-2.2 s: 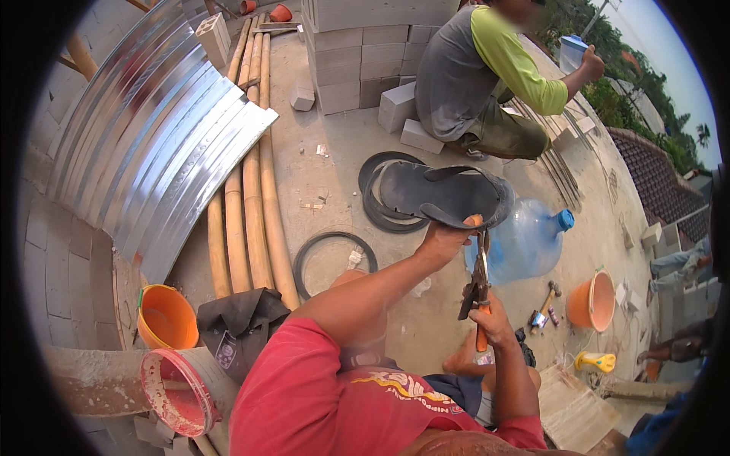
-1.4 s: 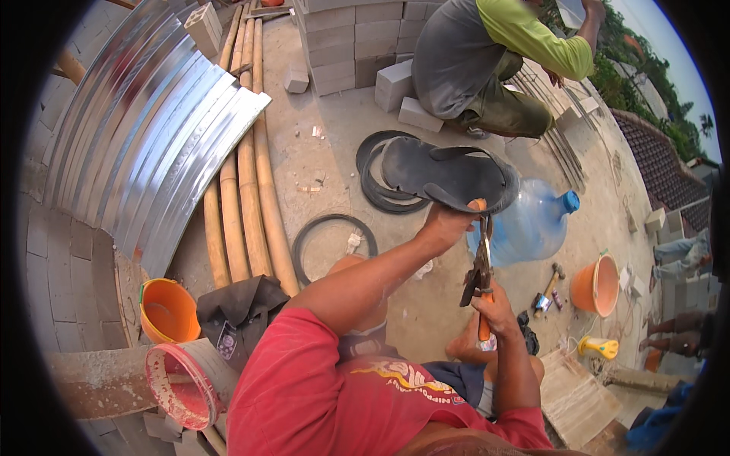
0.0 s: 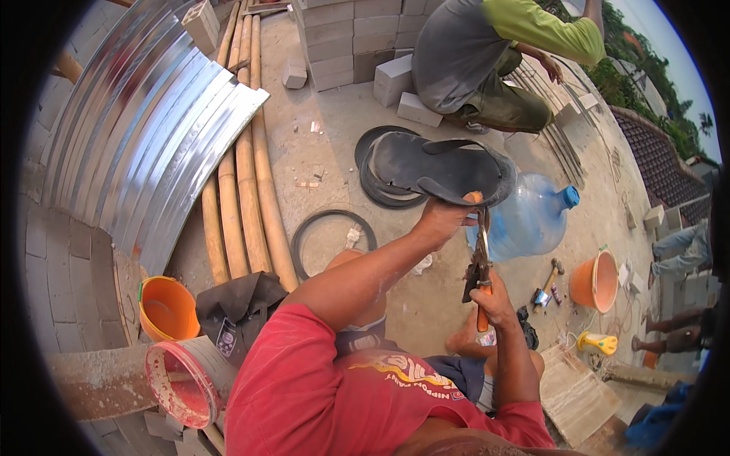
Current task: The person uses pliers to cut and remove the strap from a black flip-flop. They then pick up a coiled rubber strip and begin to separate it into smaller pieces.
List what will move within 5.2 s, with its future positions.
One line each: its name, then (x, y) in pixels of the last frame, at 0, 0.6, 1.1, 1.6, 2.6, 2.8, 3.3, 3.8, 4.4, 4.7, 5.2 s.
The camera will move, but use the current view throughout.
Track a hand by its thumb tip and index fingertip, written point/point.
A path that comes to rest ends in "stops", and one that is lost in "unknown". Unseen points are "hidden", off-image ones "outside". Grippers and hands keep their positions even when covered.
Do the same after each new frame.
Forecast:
black flip-flop: (445, 169) (446, 171) (453, 168) (485, 146) (463, 167) stops
orange-handled cutting pliers (tin snips): (480, 268) (477, 270) (481, 273) (499, 269) (490, 272) (488, 273) stops
left hand: (481, 194)/(477, 190) (478, 197)/(476, 194) (477, 198)/(478, 191) (506, 175)/(506, 167) (488, 196)/(490, 191) (486, 198)/(487, 193) (485, 194)/(486, 191) stops
right hand: (474, 294)/(470, 271) (468, 295)/(467, 278) (469, 299)/(474, 270) (489, 298)/(498, 258) (481, 298)/(484, 262) (479, 299)/(482, 265) (478, 294)/(477, 275) (481, 294)/(485, 259) (476, 295)/(476, 273) stops

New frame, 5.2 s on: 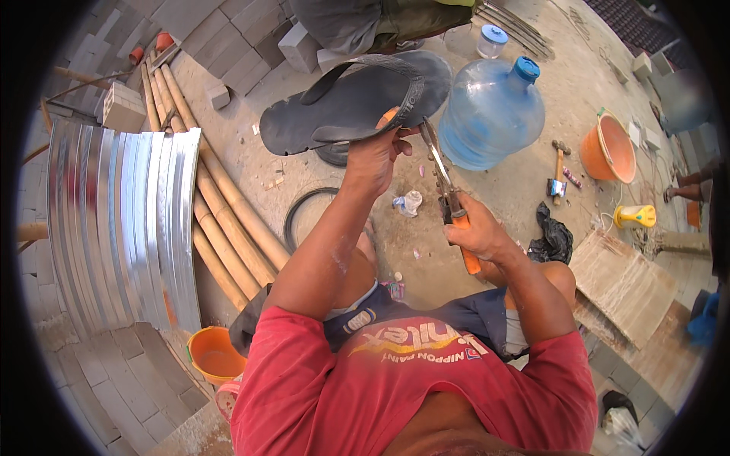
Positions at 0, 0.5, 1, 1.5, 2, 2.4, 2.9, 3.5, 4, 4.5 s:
black flip-flop: (356, 103) (354, 102) (351, 101) (339, 97) (352, 100) (352, 101) (352, 101) (343, 104) (353, 104) (351, 101)
orange-handled cutting pliers (tin snips): (451, 196) (451, 194) (449, 192) (451, 206) (452, 204) (454, 205) (455, 206) (452, 205) (446, 206) (455, 211)
left hand: (396, 116)/(403, 107) (396, 115)/(402, 107) (392, 112)/(399, 103) (367, 106)/(378, 98) (383, 117)/(391, 110) (390, 119)/(395, 113) (388, 121)/(395, 117) (376, 119)/(384, 116) (365, 121)/(376, 116) (386, 125)/(392, 122)
right hand: (447, 231)/(443, 202) (447, 226)/(445, 199) (447, 222)/(447, 202) (453, 238)/(445, 208) (456, 239)/(448, 192) (457, 240)/(450, 192) (458, 240)/(452, 201) (456, 233)/(457, 210) (454, 240)/(445, 198) (461, 243)/(457, 225)

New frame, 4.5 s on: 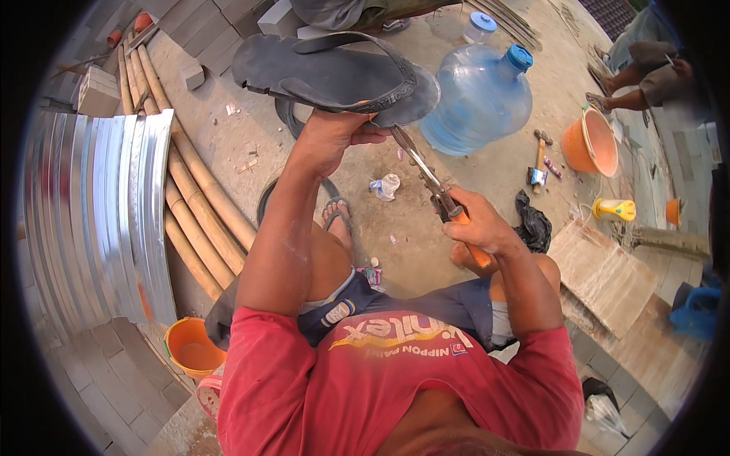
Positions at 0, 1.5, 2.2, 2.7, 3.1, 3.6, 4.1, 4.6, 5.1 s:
black flip-flop: (336, 75) (324, 74) (340, 76) (336, 84) (337, 80) (355, 74) (377, 80) (330, 73) (275, 102)
orange-handled cutting pliers (tin snips): (441, 196) (448, 183) (447, 174) (448, 175) (444, 177) (486, 155) (463, 163) (471, 166) (461, 172)
left hand: (373, 102)/(379, 100) (361, 86)/(372, 78) (378, 91)/(386, 81) (391, 99)/(396, 86) (381, 92)/(391, 82) (358, 88)/(391, 77) (383, 100)/(405, 85) (356, 83)/(369, 77) (310, 88)/(329, 79)
right hand: (448, 230)/(443, 211) (450, 218)/(442, 180) (445, 211)/(451, 159) (443, 209)/(448, 164) (441, 208)/(441, 183) (486, 184)/(460, 160) (459, 204)/(445, 164) (468, 206)/(455, 169) (462, 207)/(450, 184)

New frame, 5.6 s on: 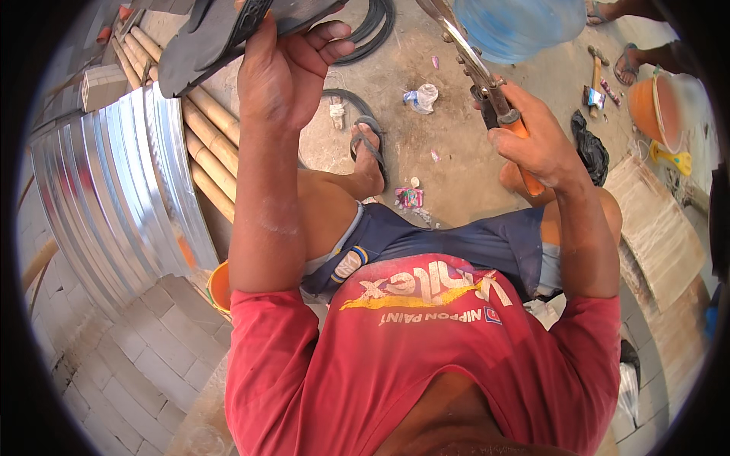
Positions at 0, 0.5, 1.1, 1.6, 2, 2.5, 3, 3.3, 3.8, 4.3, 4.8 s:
black flip-flop: (234, 32) outside (424, 4) outside outside outside outside outside outside outside outside
orange-handled cutting pliers (tin snips): (488, 91) (477, 87) (434, 84) (447, 59) (460, 54) (460, 43) (446, 56) (423, 50) (410, 48) (409, 70) outside
left hand: (255, 10)/outside outside (442, 27)/(456, 22) (437, 5)/(447, 9) outside/(478, 10) outside/(483, 3) outside/(451, 1) outside outside (419, 7)/(436, 4) outside
right hand: (496, 133)/(479, 87) (492, 141)/(463, 104) (515, 72)/(511, 39) (496, 44)/(480, 46) (504, 33)/(485, 33) (515, 34)/(495, 29) (508, 41)/(499, 27) (499, 32)/(515, 36) (492, 31)/(511, 5) (500, 63)/(497, 64) (523, 37)/(507, 15)

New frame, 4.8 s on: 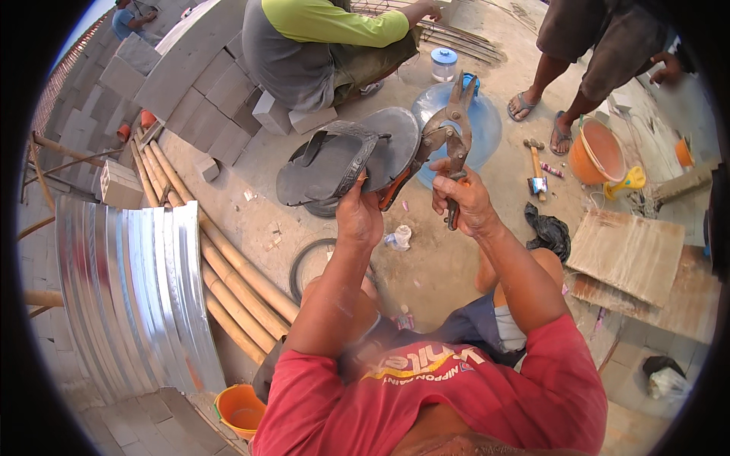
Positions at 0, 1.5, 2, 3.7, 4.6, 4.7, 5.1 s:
black flip-flop: (348, 157) (436, 167) (435, 201) (383, 168) (448, 141) (443, 140) (353, 117)
orange-handled cutting pliers (tin snips): (447, 139) (518, 139) (496, 180) (472, 163) (494, 149) (494, 146) (449, 200)
left hand: (363, 170)/(368, 154) (373, 220)/(364, 229) (357, 227)/(355, 217) (405, 241)/(399, 220) (432, 179)/(433, 166) (431, 178)/(430, 167) (315, 161)/(325, 144)
right hand: (440, 185)/(431, 172) (500, 153)/(503, 138) (480, 181)/(485, 158) (456, 173)/(453, 153) (469, 163)/(462, 151) (471, 163)/(465, 151) (449, 236)/(440, 201)

